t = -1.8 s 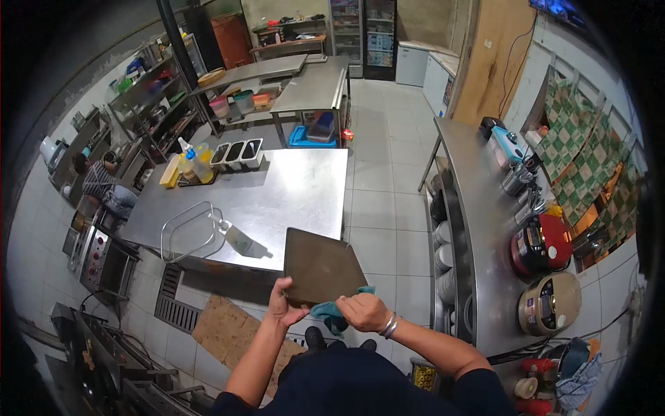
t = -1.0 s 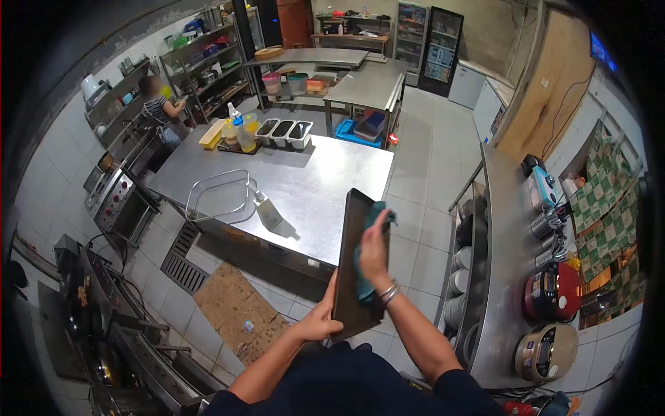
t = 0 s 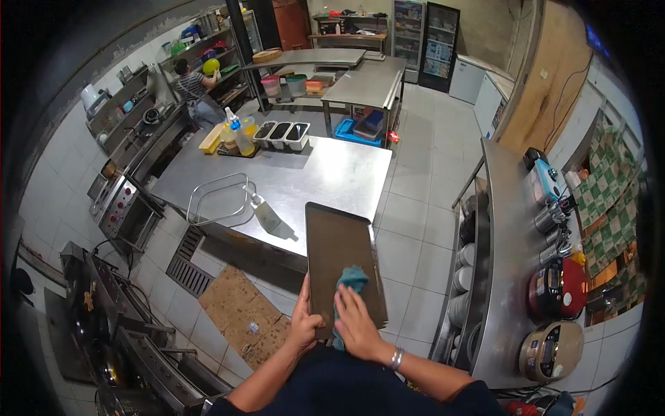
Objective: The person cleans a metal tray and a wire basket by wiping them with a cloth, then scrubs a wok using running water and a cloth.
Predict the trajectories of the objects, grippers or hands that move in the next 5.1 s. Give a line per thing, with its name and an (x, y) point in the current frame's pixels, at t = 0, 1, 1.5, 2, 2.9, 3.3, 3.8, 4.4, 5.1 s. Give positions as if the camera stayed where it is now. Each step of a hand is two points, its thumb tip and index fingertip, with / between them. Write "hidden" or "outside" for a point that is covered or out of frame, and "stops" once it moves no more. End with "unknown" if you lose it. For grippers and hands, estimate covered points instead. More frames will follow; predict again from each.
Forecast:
dark metal baking tray: (343, 260) (282, 168) (323, 165) (280, 172) (275, 171) stops
teal cloth: (351, 289) (338, 228) (333, 206) (286, 188) (130, 199) (146, 253) (152, 198) (137, 177) (141, 197)
wire mesh basket: (221, 201) (221, 201) (221, 201) (220, 207) (152, 203) (139, 220) (133, 237) (139, 219) (135, 232)
left hand: (320, 320)/(311, 274) (225, 250)/(211, 211) (199, 217)/(202, 220) (216, 222)/(217, 224) (138, 224)/(135, 216) (129, 243)/(120, 232) (137, 245)/(135, 242) (135, 224)/(145, 221) (156, 229)/(164, 226)
right hand: (342, 315)/(344, 290) (282, 220)/(283, 213) (332, 171)/(333, 179) (286, 163)/(287, 172) (132, 213)/(126, 196) (151, 256)/(140, 252) (154, 191)/(159, 181) (127, 165)/(130, 162) (144, 195)/(142, 188)

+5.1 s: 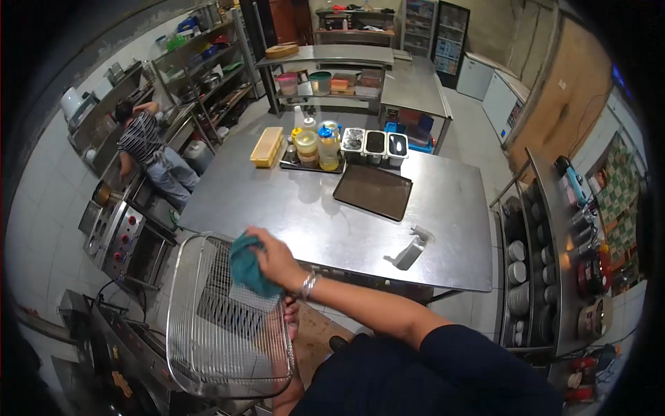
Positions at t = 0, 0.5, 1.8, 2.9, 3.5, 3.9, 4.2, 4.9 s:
teal cloth: (250, 265) (382, 244) (425, 283) (259, 238) (411, 353) (453, 370) (555, 358) hidden
wire mesh basket: (229, 317) (294, 244) (381, 184) stops
left hand: (273, 305)/(287, 297) (292, 263)/(279, 262) (371, 220)/(362, 224) unknown
right hand: (258, 260)/(250, 247) (383, 228)/(376, 220) (430, 279)/(426, 272) (255, 243)/(251, 227) (421, 348)/(423, 351) (461, 375)/(457, 375) (556, 363)/(555, 362) (471, 342)/(467, 345)

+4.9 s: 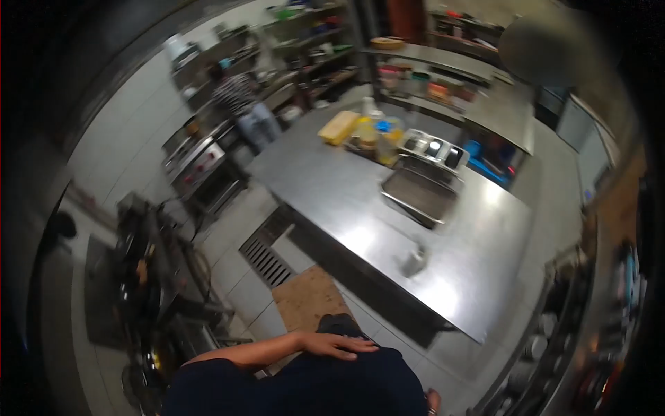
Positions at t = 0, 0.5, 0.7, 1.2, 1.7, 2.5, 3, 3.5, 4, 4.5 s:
orange cloth: (141, 270) (141, 270) (141, 270) (141, 270) (141, 270) (133, 264) (196, 222) (210, 184) (257, 143) (254, 156)
metal swivel faucet: hidden hidden hidden (95, 250) (95, 250) (95, 250) (95, 257) (95, 263) stops
left hand: (356, 356)/(374, 347) (242, 308)/(262, 300) (221, 294)/(233, 288) (190, 253)/(191, 252) (153, 254)/(142, 258) (136, 268)/(134, 270) (197, 228)/(203, 228) (215, 177)/(219, 181) (257, 189)/(264, 189) (205, 224)/(212, 226)
right hand: (436, 385)/(432, 386) (366, 296)/(370, 287) (353, 282)/(358, 273) (305, 242)/(307, 238) (223, 189)/(221, 187) (138, 225)/(134, 226) (111, 260)/(110, 262) (106, 264)/(106, 266) (96, 273)/(96, 274) (156, 235)/(158, 235)

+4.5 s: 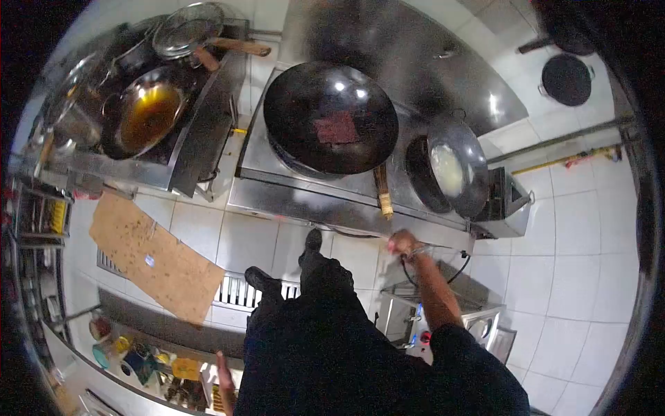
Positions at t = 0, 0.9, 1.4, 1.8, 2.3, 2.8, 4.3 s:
maroon scrubbing cloth: (336, 128) (336, 128) (336, 128) (317, 111) (329, 113) (321, 119) (324, 121)
left hand: (230, 357)/(226, 356) (271, 303)/(259, 299) (309, 191)/(304, 191) (325, 133)/(335, 141) (324, 101)/(335, 105) (311, 103)/(325, 109) (317, 106)/(321, 116)
right hand: (389, 243)/(387, 246) (381, 252)/(381, 251) (355, 138)/(353, 122) (325, 115)/(323, 104) (332, 101)/(332, 101) (325, 115)/(322, 106) (329, 108)/(333, 112)

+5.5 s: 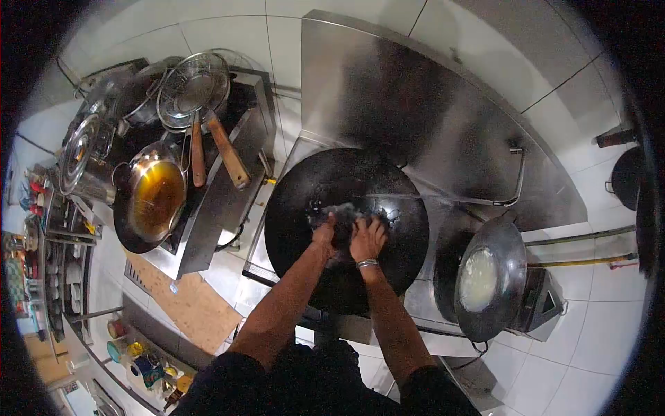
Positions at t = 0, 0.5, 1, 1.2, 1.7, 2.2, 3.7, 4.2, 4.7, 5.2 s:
maroon scrubbing cloth: (344, 228) (340, 230) (336, 225) (344, 236) (372, 221) (349, 240) (354, 229) (370, 207) (390, 222) (349, 220)
left hand: (330, 210)/(334, 223) (330, 208)/(339, 218) (325, 225)/(316, 216) (341, 253)/(333, 216) (377, 238)/(371, 236) (340, 209)/(351, 220) (344, 240)/(347, 230) (370, 219)/(361, 211) (389, 228)/(384, 218) (354, 227)/(346, 218)
right hand: (354, 221)/(360, 219) (348, 222)/(353, 222) (343, 237)/(343, 213) (353, 242)/(351, 221) (382, 218)/(383, 206) (346, 252)/(356, 235) (420, 310)/(438, 304) (385, 338)/(389, 339) (381, 328)/(379, 328) (428, 326)/(440, 321)

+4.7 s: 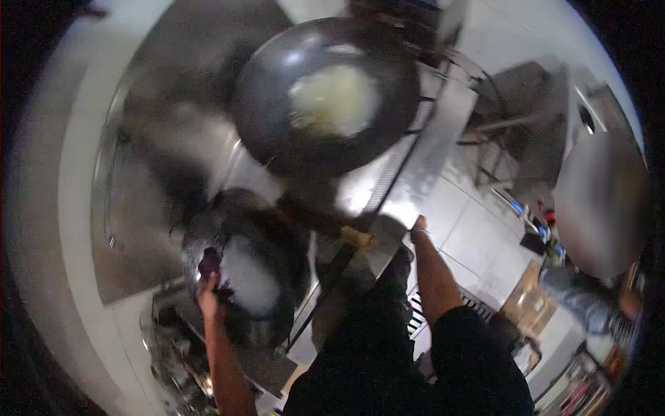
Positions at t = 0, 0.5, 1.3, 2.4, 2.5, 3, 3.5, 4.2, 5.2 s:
maroon scrubbing cloth: (211, 265) (218, 293) (187, 351) (230, 287) (226, 298) (233, 361) (184, 318) (156, 306) (284, 387)
left hand: (211, 273)/(211, 267) (220, 293)/(219, 291) (193, 346)/(201, 346) (240, 292)/(235, 291) (241, 303)/(243, 296) (222, 352)/(227, 358) (199, 311)/(203, 321) (156, 313)/(156, 309) (292, 388)/(290, 387)
right hand: (406, 216)/(407, 217) (303, 262)/(296, 245) (179, 348)/(176, 346) (233, 303)/(226, 294) (225, 309)/(216, 299) (211, 352)/(192, 368) (178, 321)/(168, 321) (166, 310)/(167, 307) (230, 279)/(199, 278)

